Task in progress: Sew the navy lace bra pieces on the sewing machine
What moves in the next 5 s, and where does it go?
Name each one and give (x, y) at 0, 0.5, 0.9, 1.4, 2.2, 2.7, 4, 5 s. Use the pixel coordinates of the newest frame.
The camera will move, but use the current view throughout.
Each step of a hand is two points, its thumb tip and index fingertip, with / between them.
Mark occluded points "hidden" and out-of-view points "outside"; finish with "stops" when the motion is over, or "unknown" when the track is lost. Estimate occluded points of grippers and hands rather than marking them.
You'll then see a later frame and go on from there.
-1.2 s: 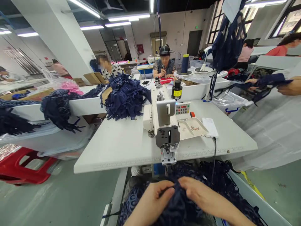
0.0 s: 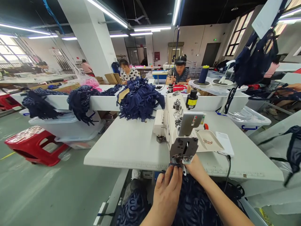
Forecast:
navy lace bra: (189, 201) (185, 197) (187, 195) (168, 213) (136, 210) (136, 206) stops
navy lace bra: (190, 210) (190, 210) (190, 210) (190, 210) (190, 210) (191, 208) (197, 212) (193, 199)
left hand: (177, 181)/(181, 170) (178, 180)/(182, 170) (177, 180)/(182, 169) (149, 198)/(153, 182) (145, 205)/(147, 195) (170, 217)/(171, 213) (187, 187)/(188, 184) (173, 183)/(180, 171)
right hand: (180, 154)/(175, 146) (180, 154)/(176, 150) (182, 173)/(185, 181) unknown

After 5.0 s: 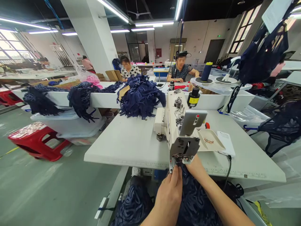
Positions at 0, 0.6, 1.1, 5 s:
navy lace bra: (193, 200) (195, 200) (195, 200) (211, 219)
left hand: (172, 182)/(179, 170) (174, 181)/(180, 169) (174, 182)/(180, 168) outside
right hand: (181, 152)/(177, 143) (179, 151)/(176, 142) (179, 149)/(176, 142) (223, 186)/(207, 175)

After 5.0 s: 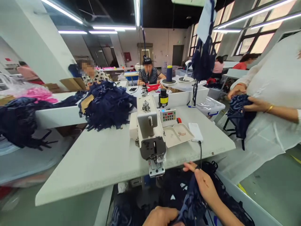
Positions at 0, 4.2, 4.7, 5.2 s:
navy lace bra: (189, 206) hidden (110, 221) (168, 216)
navy lace bra: hidden (238, 166) (225, 148) (225, 148)
right hand: (195, 171)/(183, 167) (246, 170)/(240, 171) (197, 198)/(199, 191) (170, 205)/(167, 213)

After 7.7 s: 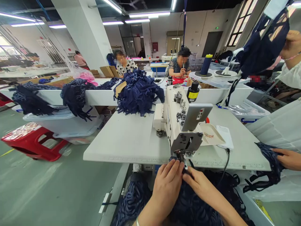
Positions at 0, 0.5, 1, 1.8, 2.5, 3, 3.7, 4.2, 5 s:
navy lace bra: (188, 202) (167, 211) (157, 207) (135, 199) stops
navy lace bra: (208, 197) (208, 197) (200, 205) (202, 211) (194, 196) (194, 192) (196, 192) (194, 202) (205, 207)
left hand: (179, 178)/(183, 166) (138, 190)/(145, 174) unknown
right hand: (183, 171)/(183, 176) (198, 208)/(192, 211) (208, 218)/outside (197, 202)/(186, 200) (182, 149)/(178, 145) (180, 147)/(177, 142) (181, 147)/(178, 144) (191, 181)/(187, 179) (193, 172)/(190, 169)

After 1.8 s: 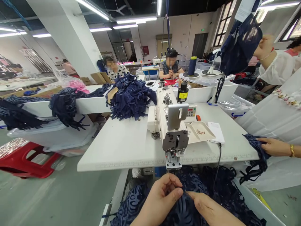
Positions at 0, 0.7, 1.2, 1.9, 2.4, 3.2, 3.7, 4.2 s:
navy lace bra: (187, 202) (185, 189) (187, 187) (190, 187) (184, 198) (188, 196) (186, 190) (186, 187)
left hand: (183, 190)/(180, 189) (169, 177)/(175, 167) (169, 172)/(173, 163) (173, 170)/(174, 162) (170, 183)/(174, 188) (179, 177)/(178, 181) (172, 173)/(178, 166) (176, 175)/(179, 163)
right hand: (191, 197)/(182, 197) (176, 148)/(172, 145) (173, 147)/(171, 142) (175, 146)/(171, 144) (186, 178)/(183, 177) (185, 169)/(183, 166) (176, 151)/(173, 147) (175, 148)/(171, 141)

